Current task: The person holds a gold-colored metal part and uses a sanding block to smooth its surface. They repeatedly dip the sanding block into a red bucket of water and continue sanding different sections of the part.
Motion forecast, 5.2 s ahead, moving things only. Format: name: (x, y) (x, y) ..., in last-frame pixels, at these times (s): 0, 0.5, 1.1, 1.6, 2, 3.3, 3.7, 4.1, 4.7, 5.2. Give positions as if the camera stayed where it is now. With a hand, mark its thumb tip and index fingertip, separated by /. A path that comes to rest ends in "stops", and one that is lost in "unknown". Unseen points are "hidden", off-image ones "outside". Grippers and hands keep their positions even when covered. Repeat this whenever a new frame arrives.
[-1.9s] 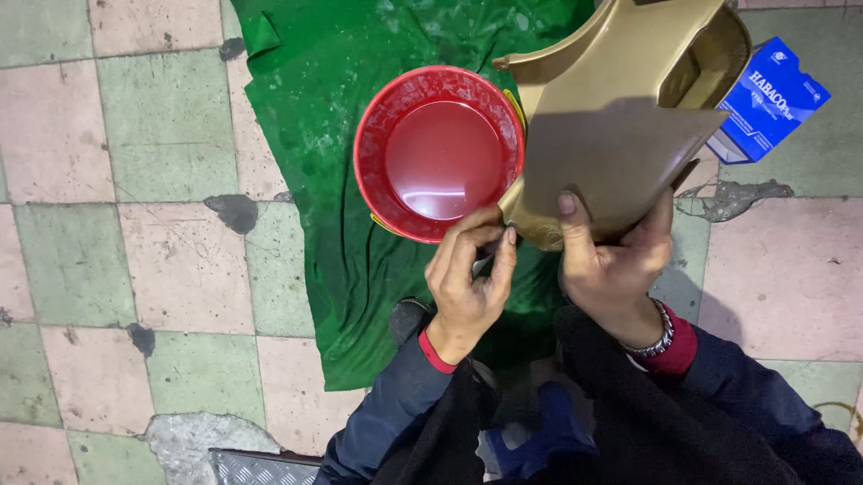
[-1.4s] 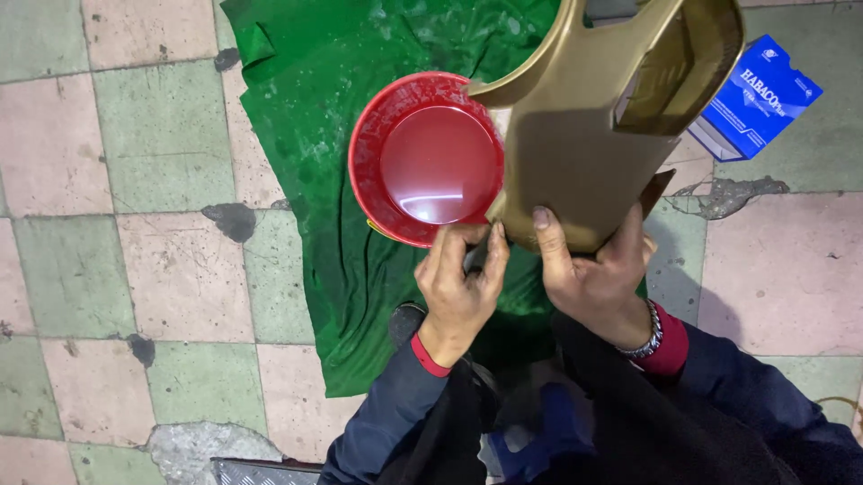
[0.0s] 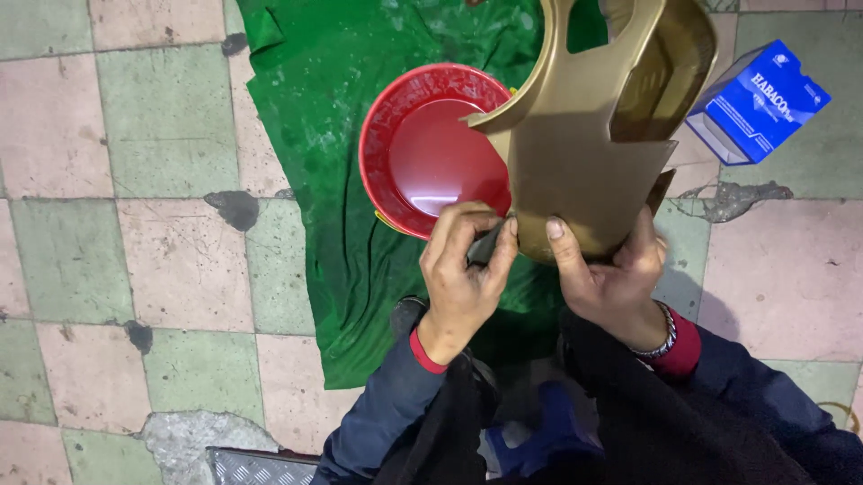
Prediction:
gold-colored molded part: (596, 115) (583, 121) (573, 122) (590, 116) (602, 110) (576, 115) (569, 118) (568, 119) (550, 120) (555, 121)
dark gray sandpaper piece: (485, 244) (480, 254) (480, 254) (488, 238) (519, 272) (515, 248) (519, 261) (511, 246) (535, 265) (510, 259)
left hand: (510, 216)/(501, 226) (508, 233)/(497, 237) (512, 236)/(499, 235) (519, 228)/(504, 227) (552, 253)/(537, 250) (545, 248)/(533, 234) (550, 260)/(535, 248) (544, 241)/(528, 234) (549, 260)/(544, 256) (545, 252)/(527, 244)
right hand: (553, 220)/(591, 209) (555, 219)/(590, 199) (556, 218)/(593, 191) (574, 181)/(609, 166) (590, 160)/(625, 152) (582, 174)/(596, 147) (579, 178)/(587, 146) (577, 176)/(590, 146) (563, 181)/(572, 153) (568, 182)/(577, 151)

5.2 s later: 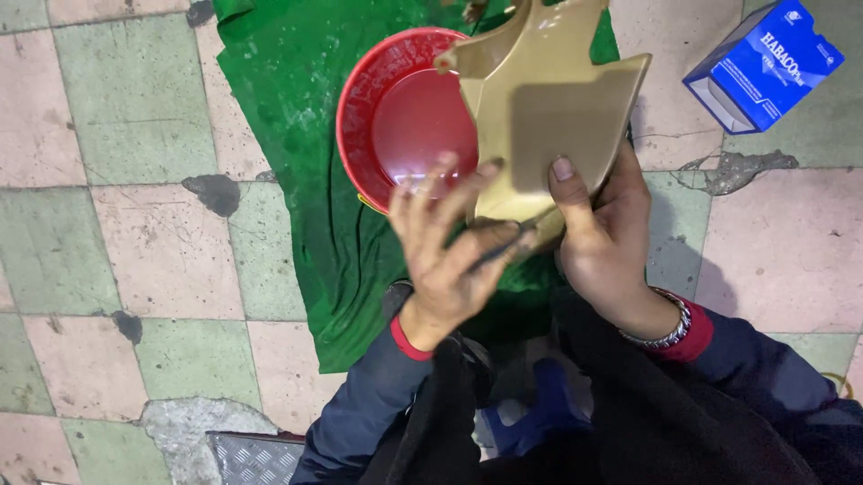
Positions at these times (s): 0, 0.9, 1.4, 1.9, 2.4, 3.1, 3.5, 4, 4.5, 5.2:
gold-colored molded part: (546, 94) (564, 88) (575, 96) (563, 100) (541, 99) (554, 85) (516, 95) (473, 143) (540, 177) (570, 161)
dark gray sandpaper piece: (499, 248) (503, 250) (463, 242) (466, 238) (484, 240) (503, 249) (422, 246) (457, 309) (526, 313) hidden
left hand: (536, 240)/(517, 231) (526, 245)/(515, 241) (506, 227)/(488, 221) (498, 220)/(482, 218) (521, 224)/(503, 220) (513, 248)/(507, 242) (441, 258)/(419, 248) (502, 302)/(480, 299) (549, 301)/(534, 308) (437, 192)/(437, 181)
right hand: (561, 163)/(571, 128) (573, 161)/(582, 131) (576, 163)/(596, 123) (565, 167)/(587, 124) (550, 175)/(566, 134) (567, 177)/(583, 125) (543, 284)/(536, 254) (589, 328)/(554, 250) (631, 227)/(606, 169) (588, 198)/(603, 143)

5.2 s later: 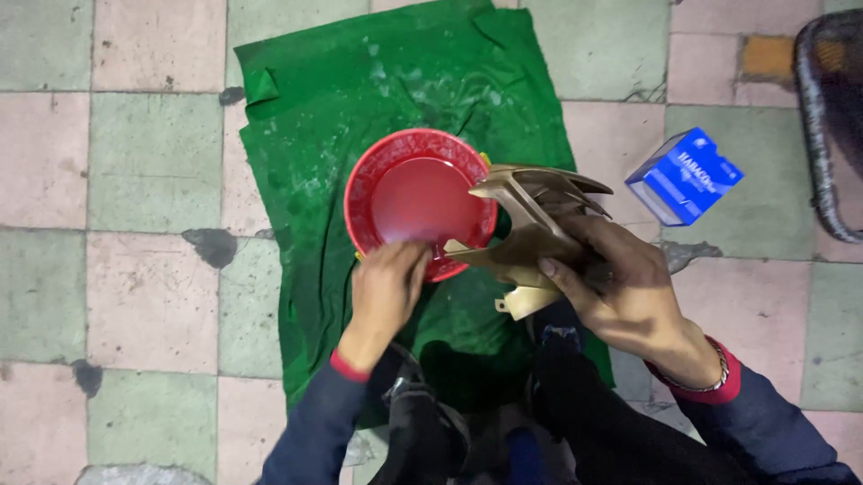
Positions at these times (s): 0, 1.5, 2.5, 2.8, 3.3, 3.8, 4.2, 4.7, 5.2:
gold-colored molded part: (533, 236) (500, 261) (502, 261) (505, 267) (502, 273) (501, 274) (500, 270) (502, 267) (504, 274)
dark gray sandpaper piece: hidden (454, 276) (454, 266) (461, 261) (456, 268) (458, 256) (470, 250) (469, 245) (455, 275)
left hand: (426, 257)/(426, 249) (490, 280)/(450, 251) (477, 307)/(470, 270) (481, 315)/(479, 270) (483, 318)/(477, 260) (480, 307)/(473, 252) (500, 324)/(484, 253) (515, 323)/(478, 245) (487, 326)/(485, 275)
right hand: (547, 264)/(556, 224) (509, 261)/(498, 248) (480, 300)/(482, 280) (487, 300)/(490, 281) (491, 299)/(493, 271) (490, 293)/(496, 272) (491, 286)/(495, 270) (489, 289)/(492, 272) (504, 279)/(509, 254)

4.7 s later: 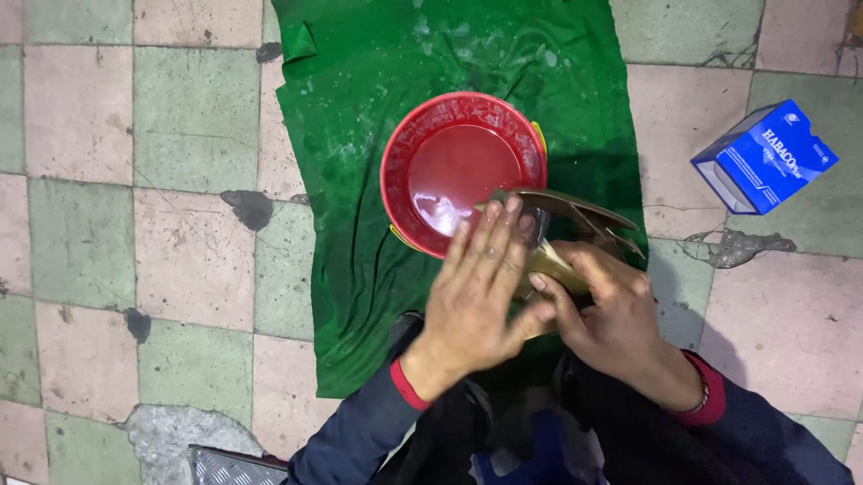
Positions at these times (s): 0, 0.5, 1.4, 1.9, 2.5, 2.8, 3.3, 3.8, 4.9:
gold-colored molded part: (556, 249) (558, 257) (573, 290) (585, 293) (585, 290) (588, 276) (575, 280) (574, 280) (580, 292)
dark gray sandpaper piece: (520, 222) (500, 252) (540, 257) (522, 262) (515, 257) (555, 284) (583, 280) (601, 280) (579, 223)
left hand: (564, 311)/(531, 223) (530, 310)/(533, 255) (548, 334)/(557, 274) (538, 333)/(538, 267) (532, 341)/(534, 275) (554, 351)/(570, 300) (577, 359)/(599, 298) (580, 351)/(615, 296) (634, 295)/(621, 230)
right hand: (538, 272)/(543, 254) (557, 262)/(565, 235) (578, 223)/(566, 217) (638, 321)/(628, 284) (622, 300)/(665, 327) (637, 284)/(647, 304) (635, 307)/(638, 290) (646, 308)/(631, 302) (606, 305)/(614, 304)

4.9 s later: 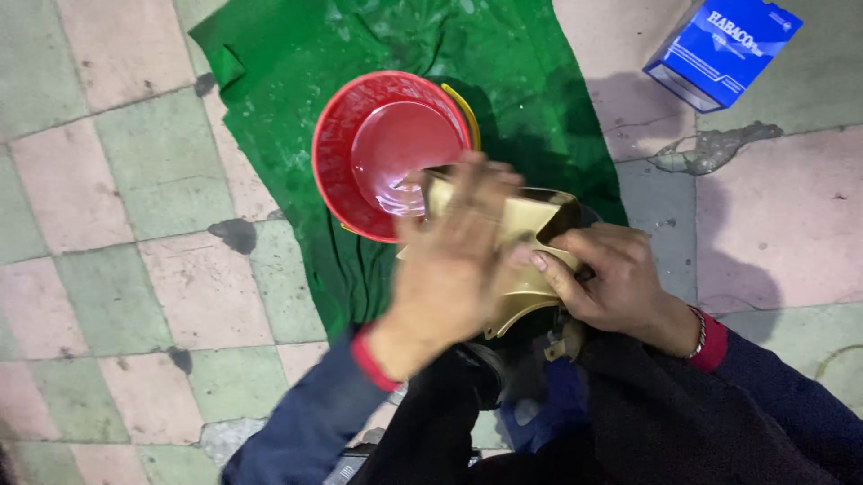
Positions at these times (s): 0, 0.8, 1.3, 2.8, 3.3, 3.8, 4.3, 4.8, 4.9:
gold-colored molded part: (512, 249) (533, 234) (518, 247) (524, 247) (501, 219) (544, 182) (592, 182) (527, 250) (490, 298)
dark gray sandpaper piece: (472, 189) (542, 222) (474, 202) (485, 206) (517, 250) (520, 199) (519, 166) (456, 219) (424, 254)
left hand: (537, 246)/(517, 184) (550, 291)/(546, 220) (491, 262)/(470, 191) (477, 256)/(477, 196) (505, 309)/(528, 254) (523, 275)/(529, 205) (591, 274)/(513, 181) (443, 271)/(444, 246) (417, 313)/(419, 276)
right hand: (538, 256)/(549, 253) (533, 276)/(546, 272) (515, 278)/(547, 292) (522, 272)/(546, 273) (566, 234)/(575, 264) (615, 230)/(603, 239) (510, 334)/(534, 241) outside/(484, 473) outside/(476, 479)

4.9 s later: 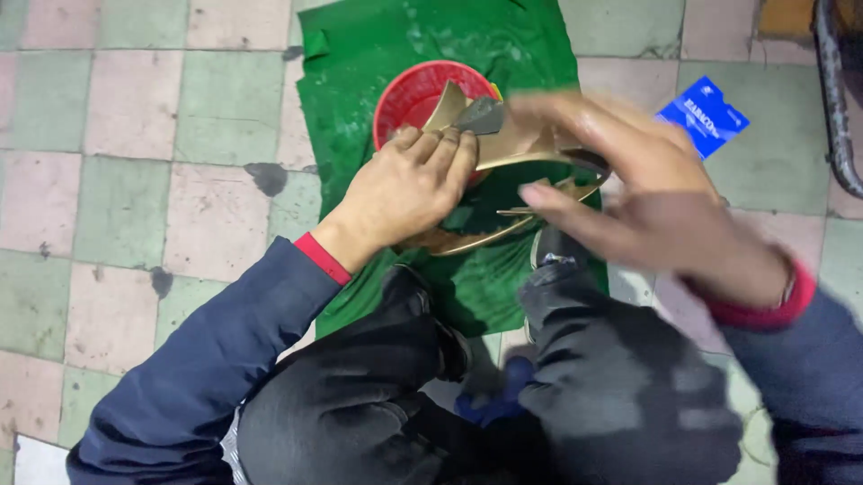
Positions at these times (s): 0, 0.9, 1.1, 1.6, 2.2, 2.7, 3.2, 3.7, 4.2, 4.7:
gold-colored molded part: (506, 162) (395, 188) (373, 151) (360, 148) (383, 148) (379, 149) (395, 162) (418, 170) (425, 156) (411, 157)
dark gray sandpaper piece: (477, 117) (391, 149) (380, 133) (459, 150) (426, 152) (394, 154) (411, 122) (422, 121) (420, 164) (426, 148)
left hand: (457, 163)/(468, 135) (380, 242)/(353, 206) (376, 220)/(346, 191) (372, 200)/(335, 194) (385, 213)/(351, 197) (380, 218)/(354, 185) (393, 223)/(368, 193) (404, 230)/(391, 198) (413, 219)/(388, 190) (407, 216)/(376, 193)
right hand: (520, 195)/(513, 111) (442, 185)/(395, 147) (409, 155)/(385, 145) (474, 149)/(462, 149) (478, 150)/(481, 150) (423, 179)/(390, 158) (437, 153)/(404, 135) (444, 151)/(414, 140) (447, 188)/(416, 164) (453, 174)/(428, 150)

